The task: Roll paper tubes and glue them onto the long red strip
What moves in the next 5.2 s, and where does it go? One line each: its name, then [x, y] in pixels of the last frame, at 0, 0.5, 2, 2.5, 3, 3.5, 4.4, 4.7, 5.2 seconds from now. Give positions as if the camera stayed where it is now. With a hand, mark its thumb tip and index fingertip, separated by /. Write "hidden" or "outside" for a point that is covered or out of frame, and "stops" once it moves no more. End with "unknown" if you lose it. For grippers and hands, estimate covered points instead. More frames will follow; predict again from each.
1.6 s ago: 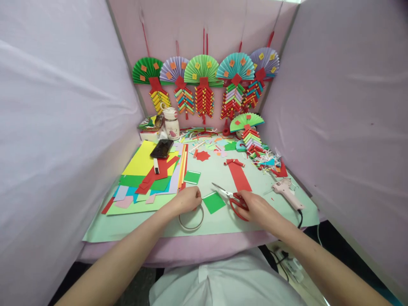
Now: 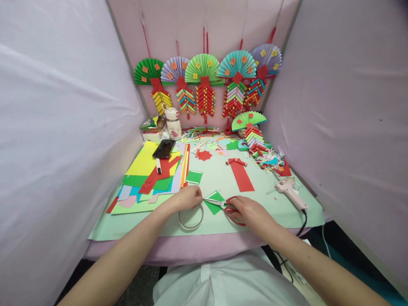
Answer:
red-handled scissors: [226, 207] [228, 203] [210, 168] [211, 168] [210, 163] stops
thin roll of double-sided tape: [191, 215] [186, 202] [186, 172] stops
green paper square with taped edges: [215, 202] [215, 202] [221, 201] [220, 210] [211, 171] stops
left hand: [199, 200]/[200, 201] [191, 191]/[191, 185] [230, 211]/[219, 195] [215, 208]/[222, 205] [208, 166]/[207, 166] [205, 163]/[205, 168] [208, 165]/[210, 167] [206, 163]/[208, 167] [207, 165]/[206, 168]
right hand: [233, 211]/[228, 206] [232, 208]/[228, 201] [218, 165]/[215, 165] [216, 165]/[213, 166] [215, 163]/[217, 168] stops

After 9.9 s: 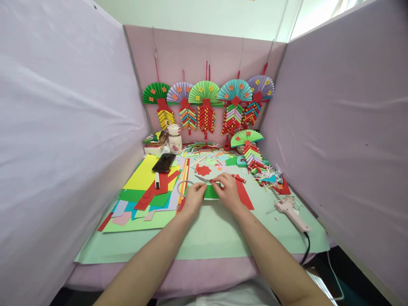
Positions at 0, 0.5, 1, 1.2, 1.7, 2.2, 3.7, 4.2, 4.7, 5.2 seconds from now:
green paper square with taped edges: [211, 192] [212, 192] [212, 193] [212, 193] [214, 191] [214, 191] [218, 199] [217, 199] [214, 191] [213, 191]
white tape backing strip: hidden hidden hidden hidden [220, 179] [280, 152] hidden hidden hidden hidden
thin pale paper strip: hidden hidden hidden hidden hidden hidden hidden [203, 160] [212, 182] [210, 183]
left hand: [207, 185]/[208, 188] [208, 187]/[211, 186] [209, 188]/[212, 187] [209, 188]/[213, 188] [208, 187]/[209, 188] [208, 187]/[209, 188] [210, 196]/[213, 196] [210, 195]/[213, 195] [209, 189]/[210, 189] [209, 188]/[210, 188]
right hand: [214, 182]/[212, 183] [211, 185]/[210, 185] [212, 185]/[211, 187] [213, 185]/[212, 187] [226, 177]/[224, 180] [282, 161]/[281, 163] unknown

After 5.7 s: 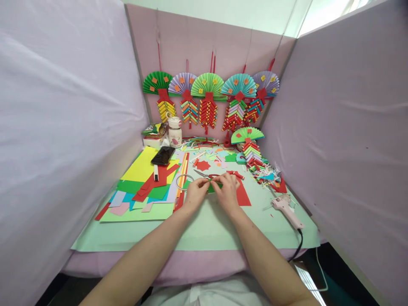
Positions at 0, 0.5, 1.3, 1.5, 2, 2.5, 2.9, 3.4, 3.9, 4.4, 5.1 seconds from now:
green paper square with taped edges: [211, 187] [211, 187] [212, 186] [212, 186] [212, 184] [213, 184] [214, 184] [213, 185] [212, 187] [212, 185] [213, 203]
left hand: [210, 183]/[212, 183] [210, 184]/[212, 184] [211, 184]/[213, 185] [211, 183]/[213, 184] [205, 178]/[207, 180] [207, 178]/[208, 181] [206, 178]/[208, 181] [207, 177]/[207, 179] [208, 180]/[205, 172] [211, 180]/[209, 180] [216, 198]/[219, 195]
right hand: [213, 180]/[213, 182] [213, 180]/[213, 183] [214, 180]/[215, 184] [214, 180]/[215, 184] [220, 176]/[219, 179] [221, 175]/[221, 178] [222, 175]/[226, 177] [219, 177]/[224, 174] [216, 179]/[220, 174] [220, 178]/[220, 174] [213, 180]/[215, 181]

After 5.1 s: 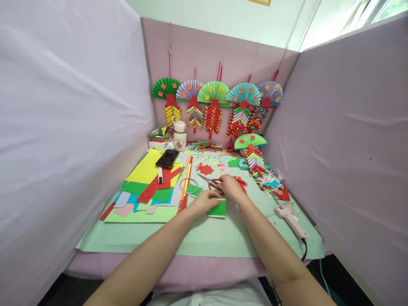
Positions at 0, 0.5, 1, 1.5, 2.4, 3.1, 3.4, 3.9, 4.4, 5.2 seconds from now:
red-handled scissors: [212, 183] [224, 180] [216, 185] [216, 186] [216, 186] [216, 190] stops
green paper square with taped edges: [217, 207] [209, 188] [204, 185] [203, 185] [203, 186] [204, 186] [209, 187] [217, 198] [219, 197] [219, 195]
left hand: [221, 203]/[223, 200] [210, 180]/[207, 180] [203, 175]/[203, 175] [202, 174]/[201, 175] [203, 174]/[202, 175] [203, 175]/[201, 175] [208, 178]/[206, 178] [217, 188]/[215, 189] [216, 187]/[216, 189] [218, 190]/[223, 189]
right hand: [217, 185]/[220, 186] [225, 187]/[226, 182] [217, 193]/[219, 185] [217, 194]/[219, 189] [218, 193]/[221, 189] [219, 190]/[218, 186] [217, 186]/[217, 187] [219, 187]/[217, 187] stops

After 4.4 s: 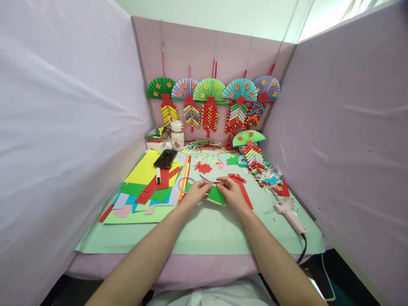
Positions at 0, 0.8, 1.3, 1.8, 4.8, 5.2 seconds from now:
green paper square with taped edges: [216, 196] [216, 193] [218, 190] [208, 184] [213, 197] [214, 197]
white tape backing strip: hidden hidden [220, 183] [279, 168] hidden hidden
left hand: [212, 186]/[213, 188] [214, 188]/[219, 187] [213, 187]/[215, 187] [204, 180]/[203, 180] [214, 193]/[213, 193] [214, 193]/[214, 192]
right hand: [218, 185]/[216, 181] [218, 186]/[214, 185] [224, 183]/[223, 186] [283, 164]/[283, 165] [215, 165]/[211, 167] [221, 170]/[217, 170]

